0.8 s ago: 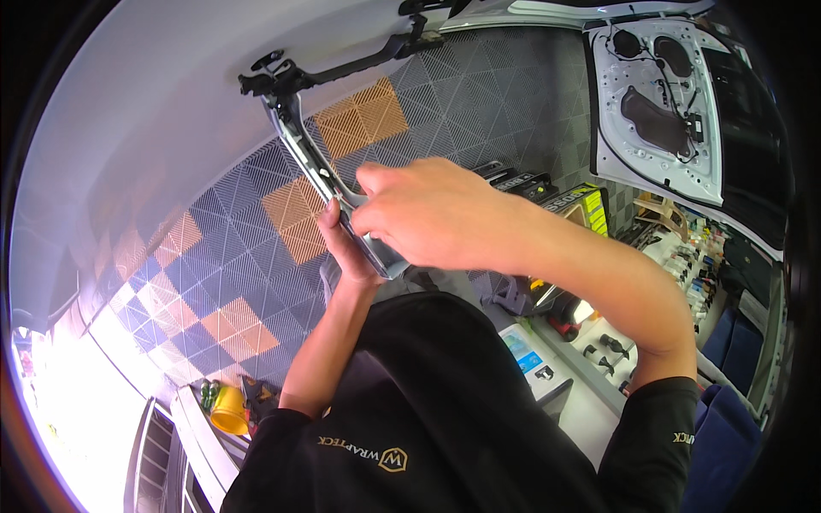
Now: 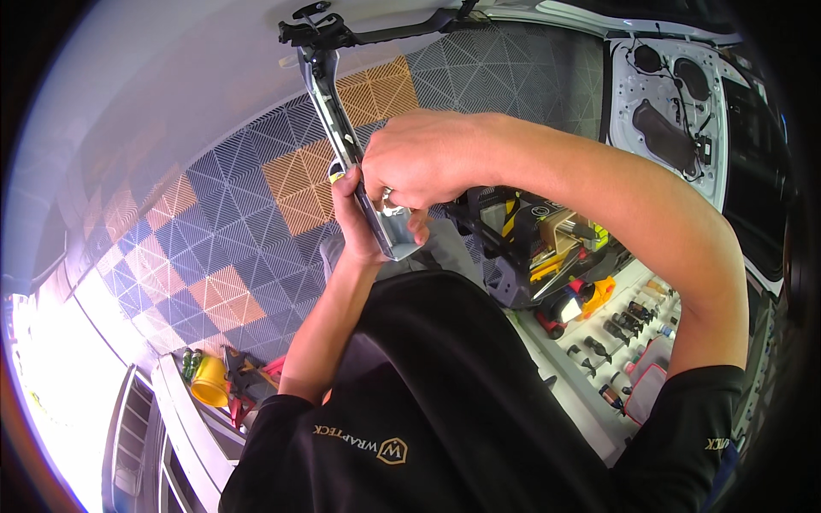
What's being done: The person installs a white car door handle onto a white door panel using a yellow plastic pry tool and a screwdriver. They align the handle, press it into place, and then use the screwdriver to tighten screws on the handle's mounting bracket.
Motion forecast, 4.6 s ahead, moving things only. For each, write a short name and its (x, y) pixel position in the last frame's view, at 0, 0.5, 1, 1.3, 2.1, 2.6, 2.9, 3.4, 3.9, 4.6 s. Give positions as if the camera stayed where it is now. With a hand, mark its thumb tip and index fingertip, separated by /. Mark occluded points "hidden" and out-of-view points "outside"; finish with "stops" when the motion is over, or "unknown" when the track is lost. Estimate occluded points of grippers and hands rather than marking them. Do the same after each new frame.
yellow-handled screwdriver: hidden (388, 183) (406, 135) (394, 147) hidden hidden (443, 77) (446, 148) (467, 191) (365, 75)
wired sensor with white connector: (386, 195) (384, 192) (380, 165) hidden hidden (384, 130) (419, 111) (405, 141) (414, 128) hidden
left hand: (343, 168)/(403, 172) (334, 168)/(401, 179) (328, 168)/(396, 184) (333, 166)/(397, 172) (341, 167)/(400, 167) (338, 168)/(397, 194) (333, 168)/(394, 196) (324, 174)/(385, 198) (311, 174)/(377, 188) (319, 170)/(379, 188)
right hand: (405, 197)/(397, 201) (390, 201)/(382, 199) (379, 158)/(372, 168) (372, 181)/(387, 167) (383, 170)/(382, 165) (403, 119)/(397, 115) (439, 92)/(435, 85) (430, 151)/(423, 135) (436, 181)/(436, 160) (345, 79)/(356, 84)

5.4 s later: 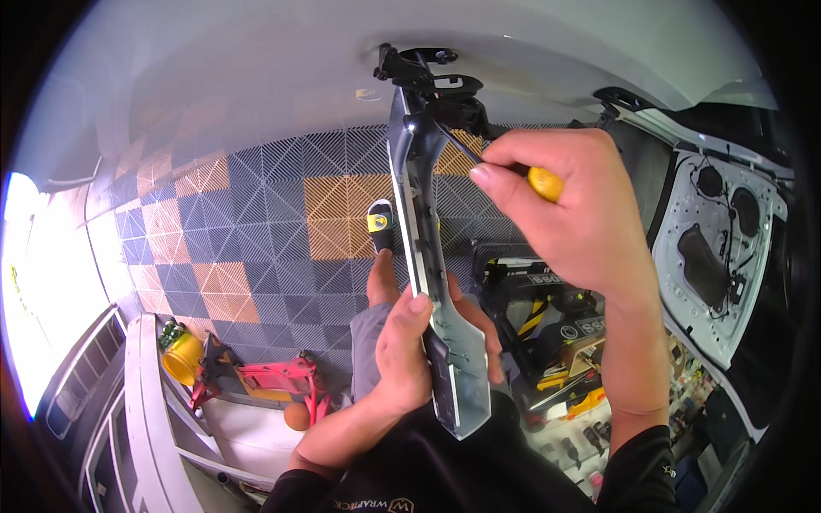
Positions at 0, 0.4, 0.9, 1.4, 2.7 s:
yellow-handled screwdriver: (511, 171) (517, 146) (501, 161) (509, 157) (500, 156)
left hand: (413, 287)/(453, 287) (412, 284)/(457, 286) (417, 286)/(463, 279) (394, 287)/(449, 286) (385, 293)/(443, 293)
right hand: (487, 172)/(500, 174) (490, 151)/(502, 157) (485, 167)/(495, 166) (488, 164)/(495, 160) (489, 160)/(492, 152)

